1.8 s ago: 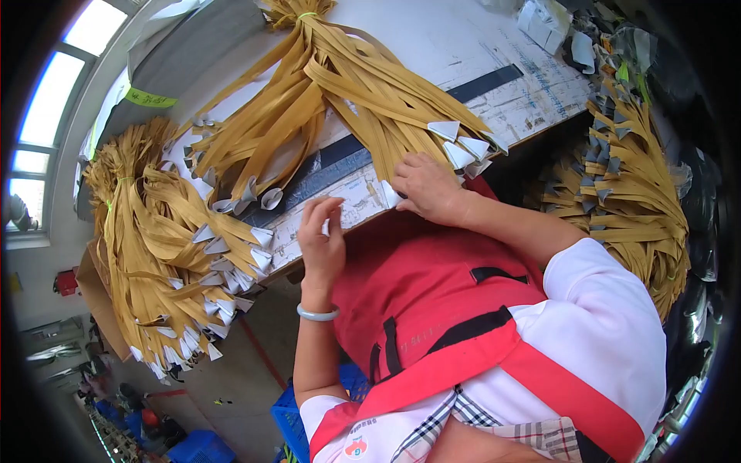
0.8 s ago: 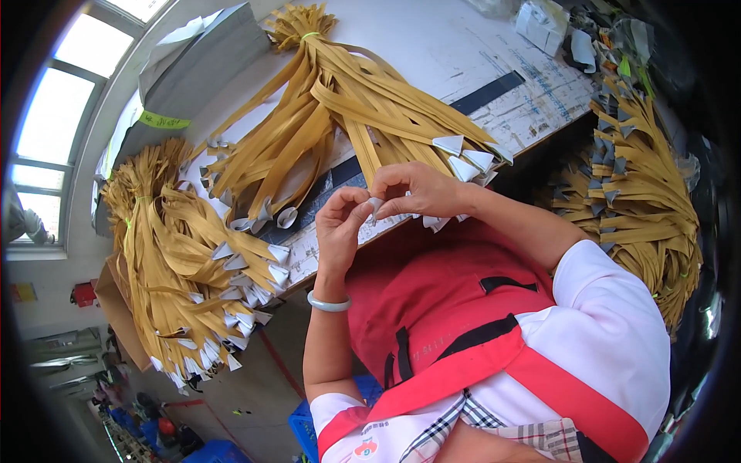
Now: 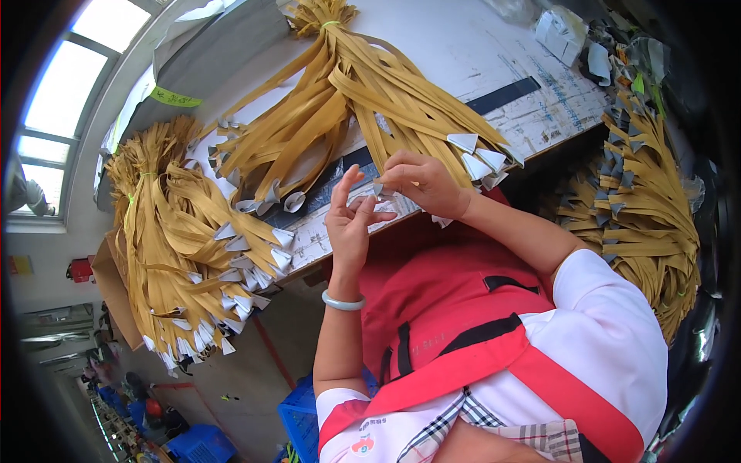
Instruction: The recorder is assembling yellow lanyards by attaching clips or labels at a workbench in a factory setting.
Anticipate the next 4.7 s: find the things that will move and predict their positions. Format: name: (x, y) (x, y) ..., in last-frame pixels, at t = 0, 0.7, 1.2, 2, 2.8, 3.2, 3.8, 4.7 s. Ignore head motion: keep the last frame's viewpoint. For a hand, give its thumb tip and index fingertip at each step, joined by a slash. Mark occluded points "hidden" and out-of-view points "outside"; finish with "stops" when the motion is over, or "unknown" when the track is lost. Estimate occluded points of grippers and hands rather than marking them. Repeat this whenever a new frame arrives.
yellow strap with grey tip: (370, 133) (369, 161) hidden hidden hidden hidden hidden hidden
yellow strap with grey tip: hidden hidden hidden (360, 114) (359, 114) (357, 121) (344, 130) hidden
left hand: (371, 195)/(369, 177) (358, 216)/(356, 215) (339, 217)/(338, 214) (384, 198)/(374, 191) (361, 183)/(354, 190) (373, 205)/(365, 179) (381, 219)/(364, 221) (415, 205)/(416, 188)
right hand: (389, 187)/(384, 183) (395, 216)/(404, 212) (463, 149)/(468, 143) (393, 201)/(387, 186) (374, 186)/(379, 182) (389, 198)/(386, 195) (384, 201)/(390, 207) (435, 184)/(441, 178)

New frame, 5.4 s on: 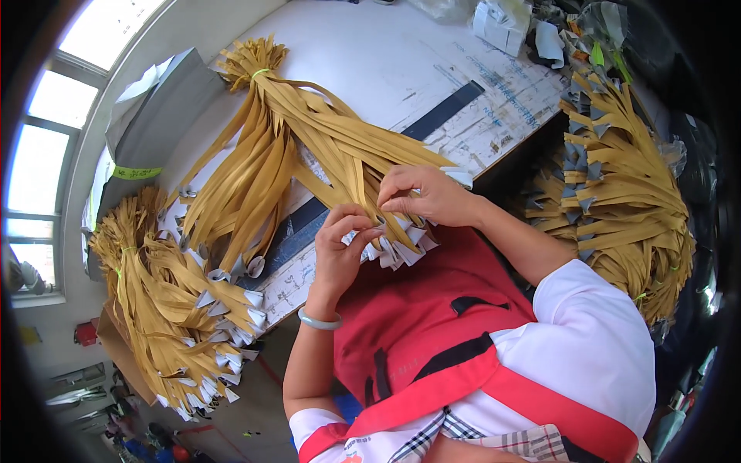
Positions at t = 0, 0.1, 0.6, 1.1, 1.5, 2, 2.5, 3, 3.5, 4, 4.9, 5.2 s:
yellow strap with grey tip: (353, 168) (357, 167) (343, 158) (351, 141) (347, 145) (338, 167) (290, 135) (252, 142) stops
yellow strap with grey tip: hidden hidden hidden hidden hidden hidden hidden hidden (334, 187) (309, 183) (303, 188) (305, 190)
left hand: (379, 235)/(375, 226) (374, 232)/(368, 225) (353, 216)/(350, 212) (367, 212)/(362, 204) (360, 211)/(356, 205) (348, 226)/(344, 229) (206, 145)/(211, 146) (279, 223)/(277, 216) (373, 261)/(370, 255) (339, 265)/(337, 258) (335, 266)/(333, 269) (346, 272)/(325, 257)
right hand: (388, 210)/(386, 205) (378, 218)/(376, 213) (364, 217)/(362, 209) (374, 211)/(381, 207) (375, 198)/(374, 198) (378, 197)/(382, 194) (394, 181)/(388, 162) (388, 216)/(390, 209) (377, 245)/(379, 240) (344, 261)/(345, 256) (344, 267)/(350, 262) (340, 259)/(347, 254)

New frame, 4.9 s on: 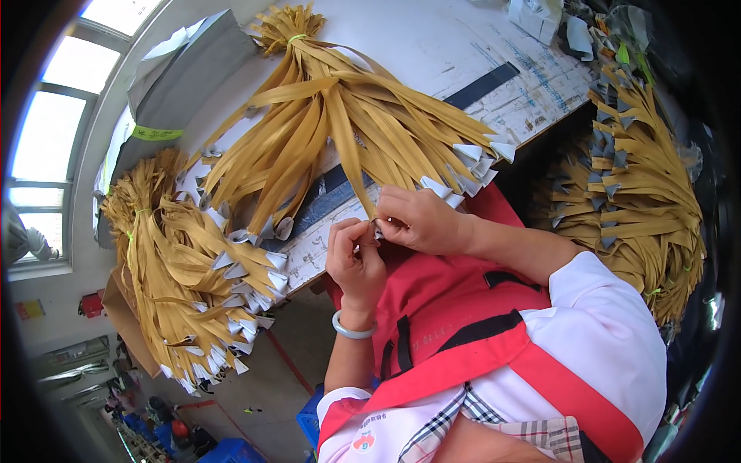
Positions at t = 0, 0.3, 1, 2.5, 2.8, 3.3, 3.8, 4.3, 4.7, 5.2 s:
yellow strap with grey tip: hidden hidden hidden (385, 140) (379, 134) (365, 125) (355, 124) (365, 138) hidden hidden
left hand: (371, 225)/(370, 227) (383, 231)/(362, 213) (379, 232)/(372, 209) (413, 204)/(416, 189) (403, 202)/(400, 196) (389, 203)/(381, 191) (372, 186)/(370, 186) (379, 208)/(370, 207) (240, 228)/(235, 224) (434, 216)/(434, 205)
right hand: (382, 225)/(389, 219) (380, 216)/(387, 210) (384, 221)/(385, 219) (431, 199)/(437, 191) (421, 187)/(421, 181) (397, 190)/(397, 186) (382, 182)/(386, 175) (381, 187)/(389, 191) (437, 179)/(447, 173) (449, 202)/(452, 196)

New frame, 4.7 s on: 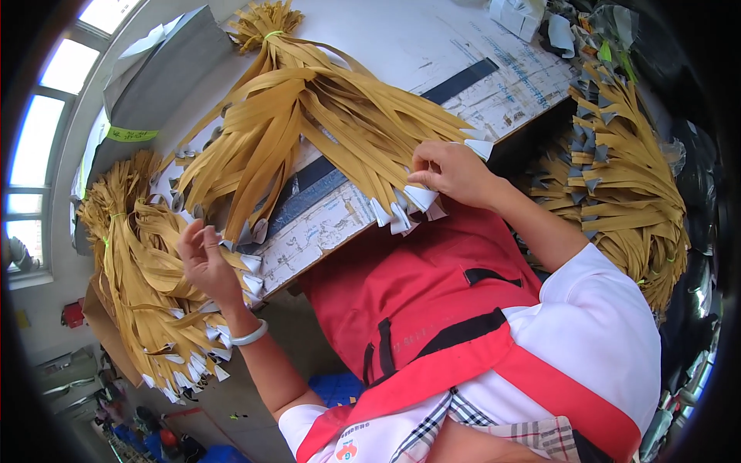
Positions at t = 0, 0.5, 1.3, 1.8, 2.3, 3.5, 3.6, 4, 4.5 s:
yellow strap with grey tip: hidden (364, 135) (325, 140) (322, 140) (326, 152) hidden hidden hidden hidden
yellow strap with grey tip: hidden hidden hidden hidden hidden (326, 125) (323, 125) (316, 137) (318, 138)
left hand: (211, 230)/(207, 226) (410, 213)/(411, 202) (360, 218)/(352, 215) (349, 205)/(345, 192) (343, 219)/(337, 219) (379, 199)/(372, 191) (372, 200)/(366, 190) (346, 219)/(337, 211) (343, 225)/(338, 210)
right hand: (413, 175)/(424, 169) (426, 198)/(429, 192) (369, 224)/(374, 215) (363, 197)/(364, 192) (363, 196)/(371, 199) (398, 202)/(388, 188) (388, 202)/(380, 187) (349, 192)/(351, 189) (350, 225)/(352, 214)

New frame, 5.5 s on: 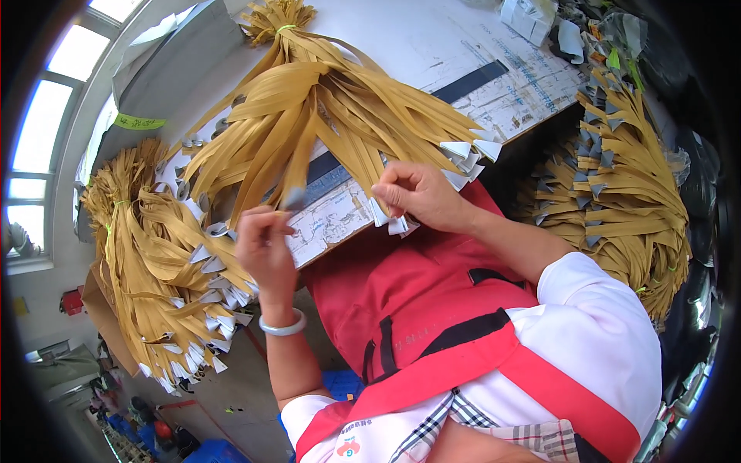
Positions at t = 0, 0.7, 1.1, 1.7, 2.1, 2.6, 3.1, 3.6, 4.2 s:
yellow strap with grey tip: hidden (341, 142) (341, 132) (330, 133) (332, 132) (287, 164) hidden hidden hidden
yellow strap with grey tip: hidden hidden hidden hidden hidden hidden (364, 152) (346, 142) (344, 142)
left hand: (276, 218)/(268, 220) (375, 213)/(371, 203) (366, 213)/(356, 203) (346, 201)/(339, 196) (342, 194)/(339, 182) (242, 214)/(242, 217) (374, 231)/(370, 223) (371, 226)/(359, 211) (361, 217)/(352, 217)
right hand: (379, 189)/(386, 197) (378, 211)/(382, 205) (370, 206)/(366, 194) (352, 207)/(357, 198) (353, 184)/(352, 179) (367, 173)/(376, 177) (391, 227)/(396, 216) (367, 207)/(372, 205) (364, 215)/(369, 206)

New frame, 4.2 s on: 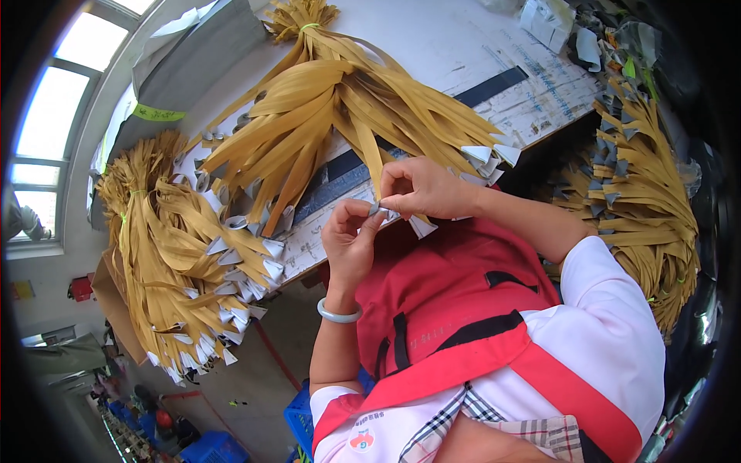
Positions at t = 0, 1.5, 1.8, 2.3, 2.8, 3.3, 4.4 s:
yellow strap with grey tip: hidden (365, 160) (359, 155) (358, 155) (346, 150) (343, 159) (293, 182)
yellow strap with grey tip: hidden (381, 152) (381, 152) (381, 152) (381, 152) (381, 152) (343, 155)
left hand: (381, 216)/(372, 216) (403, 229)/(398, 223) (380, 232)/(373, 227) (375, 228)/(369, 221) (368, 211)/(357, 193) (337, 222)/(335, 225) (374, 213)/(364, 203)
right hand: (384, 215)/(390, 206) (418, 210)/(420, 211) (391, 234)/(385, 218) (385, 229)/(386, 222) (380, 196)/(379, 190) (387, 203)/(397, 203) (369, 195)/(375, 195)

